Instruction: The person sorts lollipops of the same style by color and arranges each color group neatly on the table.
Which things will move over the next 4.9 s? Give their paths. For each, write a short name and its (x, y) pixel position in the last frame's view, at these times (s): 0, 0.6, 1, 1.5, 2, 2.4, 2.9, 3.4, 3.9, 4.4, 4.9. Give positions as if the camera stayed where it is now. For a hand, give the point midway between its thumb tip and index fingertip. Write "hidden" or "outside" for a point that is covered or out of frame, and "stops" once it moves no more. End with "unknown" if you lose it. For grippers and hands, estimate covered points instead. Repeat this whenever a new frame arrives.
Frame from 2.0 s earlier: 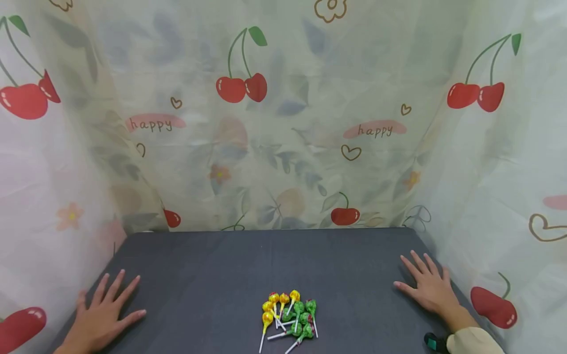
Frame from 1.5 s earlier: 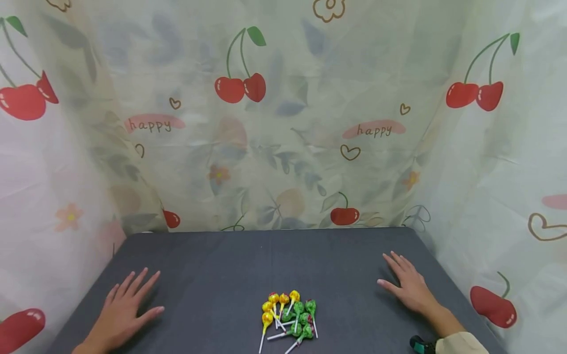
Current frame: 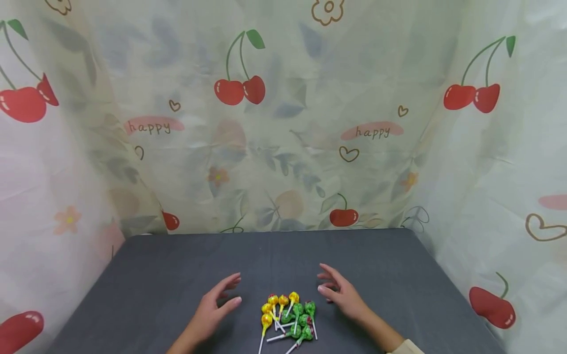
yellow lollipop: (274, 303) (274, 303) (274, 303) (275, 302) (273, 302) (274, 298) (269, 284) (254, 270) (237, 265) (225, 268) (220, 271)
left hand: (243, 279) (268, 283) (276, 286) (278, 289) (279, 291) (277, 287) (270, 274) (257, 260) (242, 256) (230, 259) (225, 262)
right hand: (318, 272) (300, 276) (293, 285) (290, 292) stops

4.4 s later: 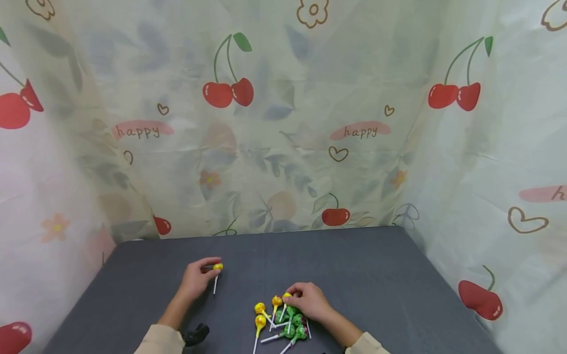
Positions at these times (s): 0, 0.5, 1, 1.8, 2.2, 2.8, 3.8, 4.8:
yellow lollipop: (286, 299) (286, 299) (286, 300) (286, 298) (283, 288) (267, 267) (238, 273) (230, 276)
right hand: (284, 294) (285, 294) (285, 294) (284, 293) (281, 281) (267, 261) (240, 266) (233, 269)

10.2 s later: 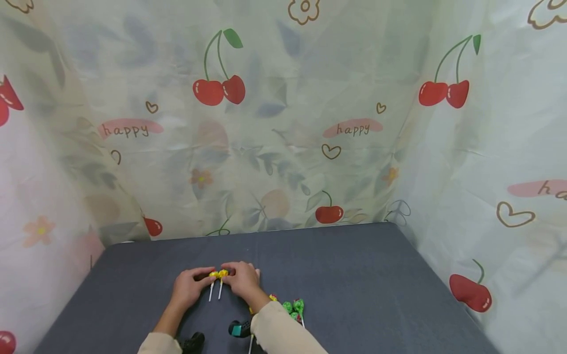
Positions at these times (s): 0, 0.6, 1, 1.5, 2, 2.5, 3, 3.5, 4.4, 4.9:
yellow lollipop: (273, 299) (273, 299) (273, 299) (273, 299) (273, 299) (273, 299) (273, 299) (270, 303) (270, 299) (270, 287)
right hand: (224, 268) (225, 269) (225, 268) (230, 261) (239, 259) (255, 269) (266, 288) (268, 295) (270, 294) (269, 280)

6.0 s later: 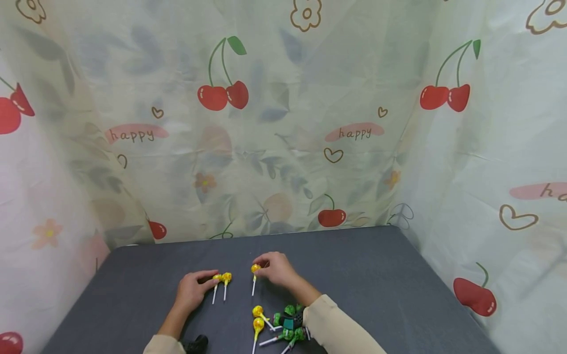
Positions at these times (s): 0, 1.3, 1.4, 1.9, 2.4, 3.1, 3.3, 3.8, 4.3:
yellow lollipop: (255, 272) (238, 280) stops
right hand: (255, 266) (239, 272) (239, 272) (238, 271) (238, 272) (239, 272) (238, 272) (240, 269) (244, 266)

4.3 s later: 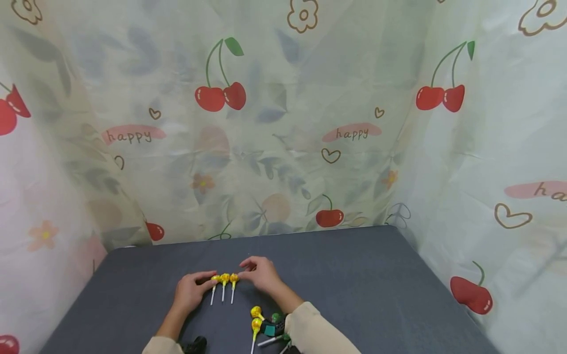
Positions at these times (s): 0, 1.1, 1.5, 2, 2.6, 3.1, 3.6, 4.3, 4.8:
yellow lollipop: (258, 314) (258, 314) (257, 314) (260, 315) (261, 311) (263, 297) (257, 281) (249, 280) (245, 281)
right hand: (242, 267) (254, 300) (255, 307) (258, 307) (259, 303) (261, 288) (257, 273) (250, 272) (247, 272)

